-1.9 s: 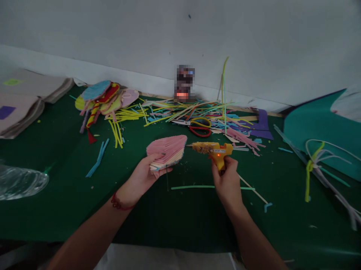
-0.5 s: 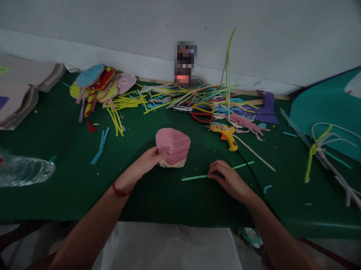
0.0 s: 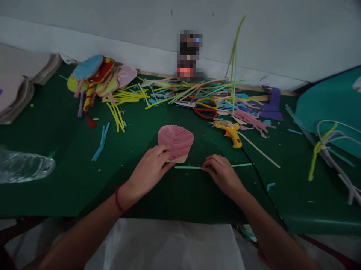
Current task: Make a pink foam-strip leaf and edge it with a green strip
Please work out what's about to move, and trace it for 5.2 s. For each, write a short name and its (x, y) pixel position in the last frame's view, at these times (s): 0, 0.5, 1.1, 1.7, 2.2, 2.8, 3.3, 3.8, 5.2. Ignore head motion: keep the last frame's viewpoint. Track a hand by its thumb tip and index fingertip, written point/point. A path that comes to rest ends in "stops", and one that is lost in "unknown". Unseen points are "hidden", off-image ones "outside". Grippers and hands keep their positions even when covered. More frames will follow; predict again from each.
long green strip: (214, 167) (212, 167) (213, 168) (213, 168) (212, 164) (209, 153) (207, 148) stops
left hand: (172, 162)/(174, 159) (175, 166)/(179, 161) (173, 164)/(176, 163) (172, 163)/(176, 163) (174, 163)/(181, 163) (174, 162)/(180, 163) (173, 162)/(180, 163) (174, 162)/(181, 162) (173, 162)/(183, 159)
right hand: (204, 166)/(204, 168) (201, 164)/(200, 167) (201, 165)/(200, 168) (200, 165)/(200, 168) (200, 163)/(199, 166) (200, 156)/(199, 159) (195, 152)/(195, 154) (197, 153)/(195, 154) (195, 150)/(194, 152)

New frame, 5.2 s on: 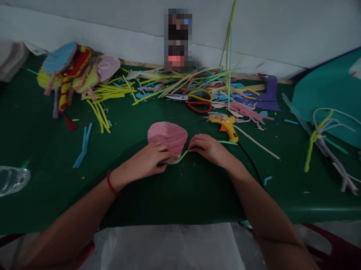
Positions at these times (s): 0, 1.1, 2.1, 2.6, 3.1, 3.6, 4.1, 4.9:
right hand: (189, 148)/(188, 151) (186, 147)/(186, 149) (186, 148)/(181, 147) stops

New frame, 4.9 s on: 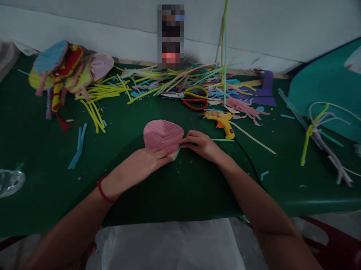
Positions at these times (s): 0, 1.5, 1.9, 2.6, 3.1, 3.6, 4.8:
left hand: (164, 161)/(177, 158) (161, 161)/(164, 162) (161, 161)/(165, 161) (162, 161)/(166, 159) (162, 160)/(167, 158) (168, 160)/(166, 161) (174, 155)/(170, 154)

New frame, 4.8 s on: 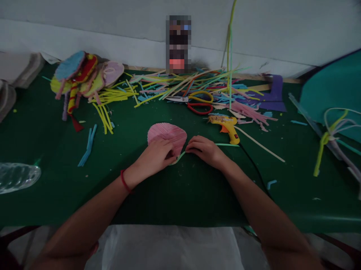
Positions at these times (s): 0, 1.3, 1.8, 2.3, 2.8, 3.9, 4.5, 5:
pink foam-strip leaf: (168, 140) (167, 140) (166, 142) (170, 141) (176, 142) (197, 114) (187, 121) (184, 124)
long green strip: (200, 146) (199, 145) (199, 145) (196, 150) (197, 158) (204, 155) (199, 164) (197, 167)
left hand: (177, 158)/(172, 157) (177, 157)/(173, 156) (163, 172)/(169, 163) (159, 163)/(167, 159) (157, 142)/(158, 138) (165, 137)/(169, 130) (161, 134)/(161, 133) (161, 134)/(159, 133)
right hand: (186, 150)/(185, 152) (184, 148)/(182, 147) (183, 149)/(180, 146) (189, 142)/(189, 142) (185, 135)/(187, 134) (209, 122)/(211, 119) (200, 127)/(202, 124) (196, 129)/(199, 127)

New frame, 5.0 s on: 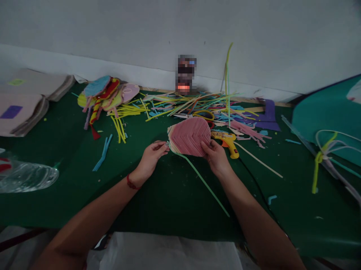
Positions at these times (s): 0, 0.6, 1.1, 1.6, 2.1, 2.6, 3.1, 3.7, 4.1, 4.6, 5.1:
pink foam-strip leaf: (190, 137) (189, 137) (189, 144) stops
long green strip: (201, 176) (201, 177) (195, 181) (193, 184) (194, 187) (195, 188) (194, 188) (196, 186) (197, 184) stops
left hand: (170, 145)/(168, 144) (170, 145)/(167, 144) (167, 148)/(169, 147) (166, 152)/(168, 149) (170, 155)/(169, 147) (169, 155)/(168, 146) (170, 155)/(169, 146) (171, 155)/(170, 146) stops
right hand: (201, 142)/(202, 141) (200, 142)/(202, 140) (195, 147)/(203, 150) (188, 150)/(182, 143) (175, 158)/(167, 149) (174, 158)/(169, 149) (174, 158)/(169, 149) (178, 155)/(169, 149) (179, 162)/(170, 149) (183, 162)/(176, 152) (183, 162)/(177, 153)

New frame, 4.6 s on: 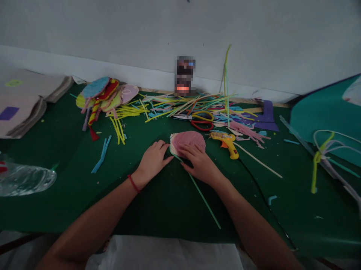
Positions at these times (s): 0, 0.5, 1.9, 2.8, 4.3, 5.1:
long green strip: (197, 186) (197, 184) (202, 182) stops
right hand: (183, 163)/(176, 153) (183, 163)/(177, 154) (180, 157)/(176, 154) stops

